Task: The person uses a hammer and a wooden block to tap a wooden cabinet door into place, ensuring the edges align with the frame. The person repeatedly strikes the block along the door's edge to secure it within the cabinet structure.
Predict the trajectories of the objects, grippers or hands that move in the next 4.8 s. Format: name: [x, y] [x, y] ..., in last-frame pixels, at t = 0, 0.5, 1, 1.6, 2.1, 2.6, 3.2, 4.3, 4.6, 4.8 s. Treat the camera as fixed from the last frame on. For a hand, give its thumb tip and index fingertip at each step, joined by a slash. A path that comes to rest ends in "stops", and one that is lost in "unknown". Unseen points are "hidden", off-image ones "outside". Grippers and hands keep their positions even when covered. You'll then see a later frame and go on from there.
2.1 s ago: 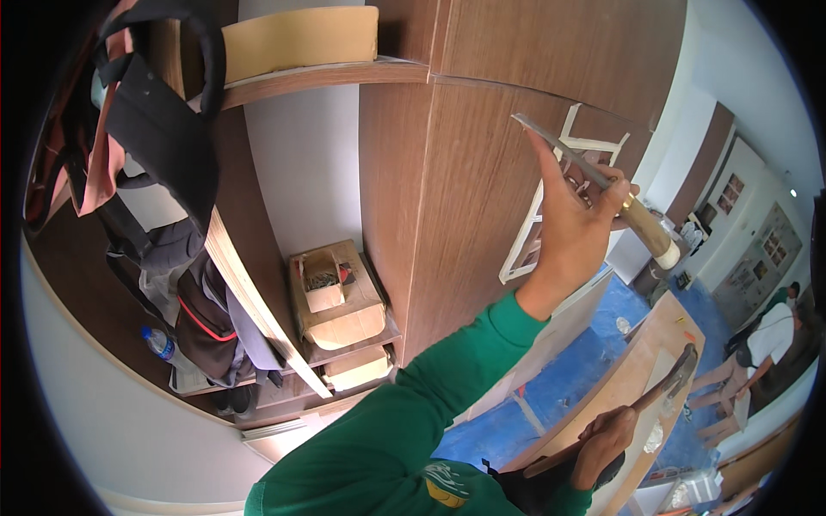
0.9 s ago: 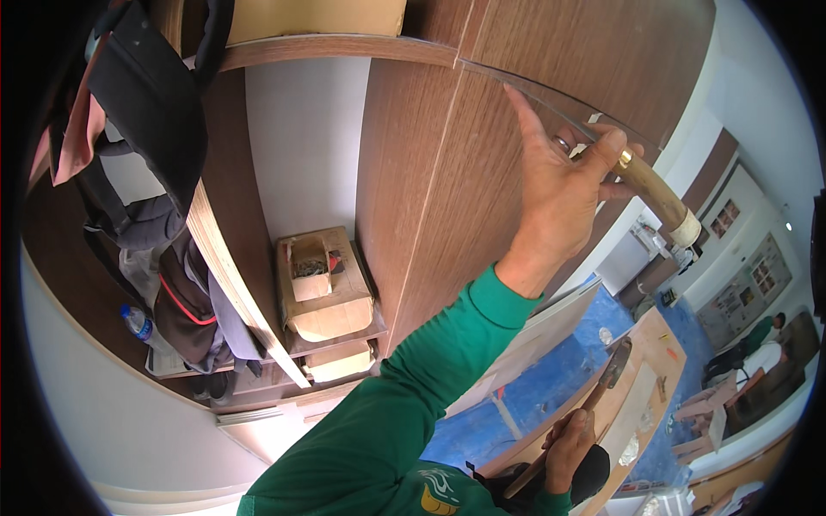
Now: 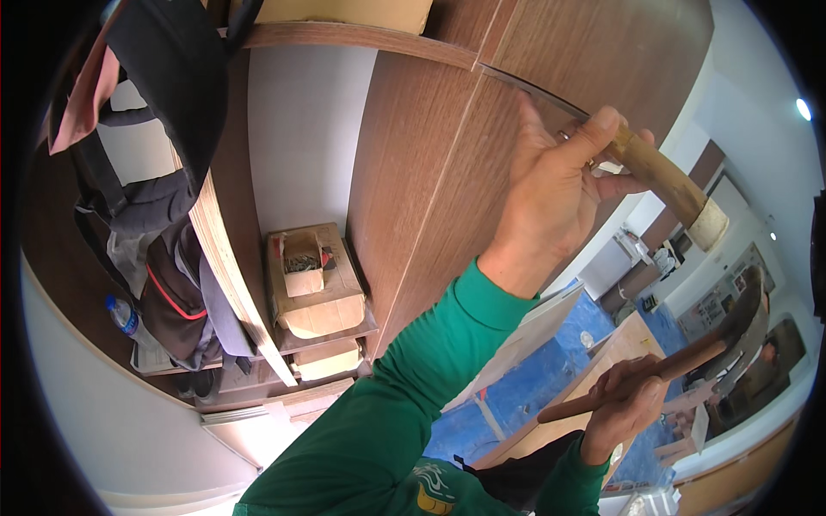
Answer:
wooden-handled chisel with white cap: [625, 144] [619, 141] [614, 136] [620, 151] [562, 348] [501, 390] [415, 408] [437, 331] [437, 332] [450, 339]
claw hammer with wooden handle: [671, 366] [658, 324] [673, 330] [655, 380] [597, 395] [543, 392] [463, 397] [523, 369] [524, 345] [523, 349]
left hand: [607, 114]/[528, 101] [598, 112]/[542, 85] [595, 107]/[540, 80] [616, 128]/[528, 90] [560, 331]/[546, 299] [487, 373]/[497, 383] [405, 427]/[407, 425] [464, 348]/[465, 333] [472, 352]/[463, 337] [482, 354]/[473, 341]
right hand: [662, 381]/[633, 365] [648, 341]/[622, 333] [648, 346]/[629, 336] [645, 389]/[620, 382] [568, 395]/[580, 378] [511, 395]/[523, 378] [452, 413]/[455, 407] [498, 379]/[490, 378] [501, 369]/[501, 372] [507, 376]/[506, 372]

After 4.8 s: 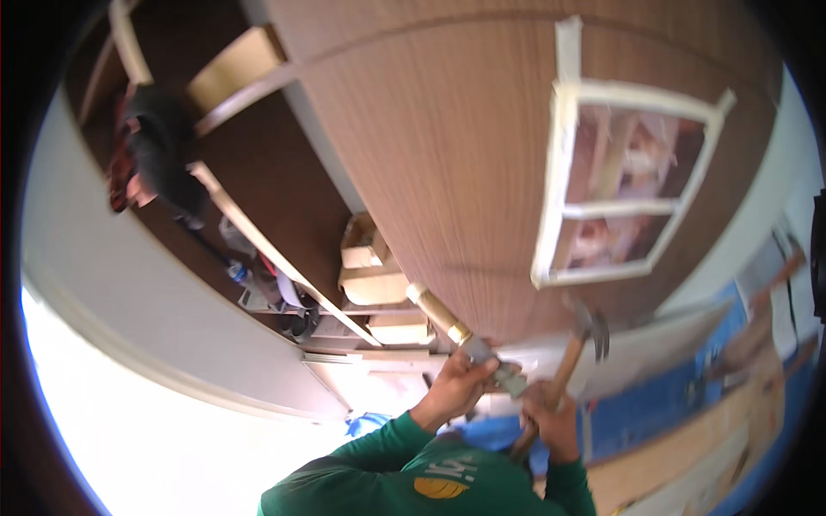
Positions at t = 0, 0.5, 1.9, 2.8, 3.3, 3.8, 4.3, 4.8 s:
wooden-handled chisel with white cap: [462, 335] [318, 243] outside outside [344, 18] [385, 46] [298, 90] [355, 130]
claw hammer with wooden handle: [563, 374] [552, 395] [478, 412] [497, 399] [494, 351] [445, 376] [458, 410] [432, 479]
left hand: [492, 363]/[495, 346] [321, 202]/[332, 179] [333, 37]/[328, 48] [339, 39]/[334, 34] [338, 57]/[344, 40] [349, 69]/[357, 45] [333, 99]/[251, 49] [376, 72]/[328, 90]
right hand: [525, 400]/[529, 395] [529, 423]/[531, 418] [447, 416]/[454, 414] [461, 394]/[471, 390] [439, 375]/[464, 363] [391, 381]/[433, 346] [395, 407]/[447, 379] [357, 461]/[457, 424]

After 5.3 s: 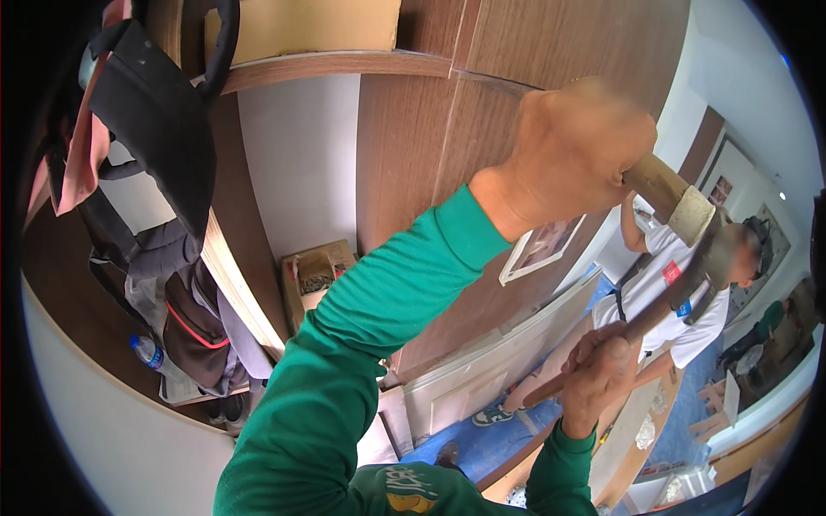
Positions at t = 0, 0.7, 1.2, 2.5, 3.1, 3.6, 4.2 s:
wooden-handled chisel with white cap: [641, 173] [627, 168] [672, 198] [658, 131] [647, 179] [645, 189] [641, 182]
claw hammer with wooden handle: [645, 320] [641, 366] [626, 395] [616, 397] [654, 373] [644, 341] [638, 340]
left hand: [626, 151]/[629, 146] [641, 138]/[613, 147] [645, 173]/[650, 171] [645, 124]/[632, 113] [636, 161]/[622, 153] [631, 167]/[622, 158] [626, 161]/[618, 152]
right hand: [611, 336]/[603, 336] [633, 378]/[607, 373] [625, 401]/[602, 401] [609, 409]/[588, 417] [626, 395]/[608, 369] [612, 347]/[596, 348] [619, 353]/[599, 350]

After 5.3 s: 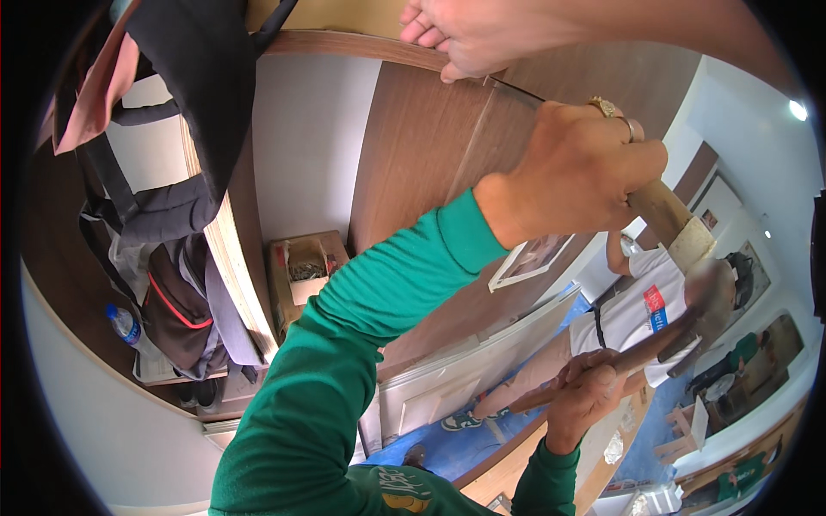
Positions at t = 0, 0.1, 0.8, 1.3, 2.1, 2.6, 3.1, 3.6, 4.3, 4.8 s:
wooden-handled chisel with white cap: [648, 199] [649, 200] [528, 273] [420, 129] [425, 119] [423, 118] [417, 113] [399, 110] [443, 128] [434, 126]
claw hammer with wooden handle: [635, 357] [638, 382] [545, 436] [504, 447] [483, 453] [468, 459] [445, 455] [448, 412] [448, 470] [451, 462]
left hand: [640, 184]/[639, 173] [641, 184]/[638, 172] [533, 270]/[564, 206] [426, 141]/[471, 88] [430, 135]/[481, 84] [426, 135]/[478, 86] [406, 146]/[457, 90] [381, 129]/[438, 70] [435, 142]/[484, 89] [435, 144]/[481, 89]
right hand: [611, 371]/[591, 362] [614, 395]/[593, 379] [537, 445]/[524, 456] [496, 458]/[488, 471] [471, 473]/[475, 472] [460, 472]/[462, 485] [439, 472]/[438, 474] [446, 463]/[447, 466] [448, 483]/[450, 495] [448, 477]/[454, 482]

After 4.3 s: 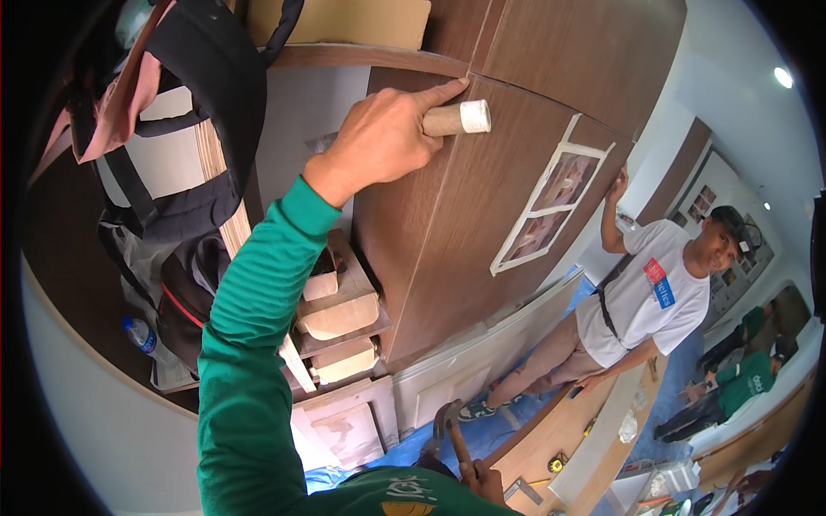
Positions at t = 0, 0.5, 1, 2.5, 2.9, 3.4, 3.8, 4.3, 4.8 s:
wooden-handled chisel with white cap: [429, 123] [420, 121] [399, 114] [448, 138] [450, 144] [451, 142] [441, 137] [446, 139] [438, 141]
claw hammer with wooden handle: [462, 451] [464, 444] [441, 447] [447, 454] [454, 455] [450, 450] [447, 449] [454, 453] [447, 451]
left hand: [422, 136]/[462, 84] [422, 137]/[460, 85] [391, 136]/[422, 87] [449, 156]/[456, 86] [438, 162]/[455, 91] [431, 161]/[432, 66] [411, 149]/[445, 68] [419, 151]/[449, 68] [407, 161]/[440, 76]
right hand: [463, 464]/[467, 477] [463, 459]/[469, 464] [440, 470]/[444, 468] [449, 467]/[453, 480] [453, 467]/[455, 480] [450, 462]/[452, 476] [448, 464]/[451, 474] [441, 470]/[455, 476] [438, 470]/[445, 471]

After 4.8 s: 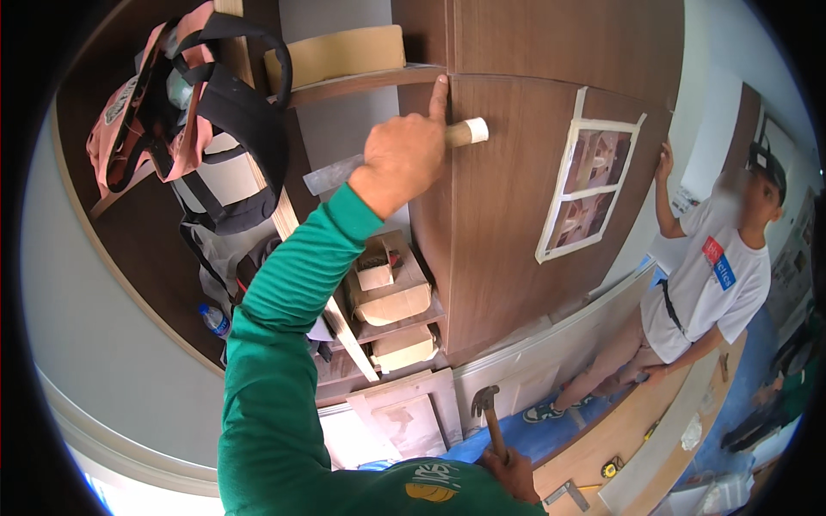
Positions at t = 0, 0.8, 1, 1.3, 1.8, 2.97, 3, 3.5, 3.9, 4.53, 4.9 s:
wooden-handled chisel with white cap: [448, 135] [428, 123] [428, 126] [426, 124] [428, 123] [419, 110] [419, 112] [416, 109] [416, 106] [418, 103] [443, 144]
left hand: [426, 156]/[436, 82] [426, 145]/[439, 82] [424, 143]/[438, 84] [423, 145]/[437, 84] [420, 143]/[437, 85] [411, 130]/[442, 75] [411, 130]/[442, 75] [413, 130]/[443, 76] [409, 124]/[443, 74] [414, 124]/[443, 72] [434, 163]/[447, 120]

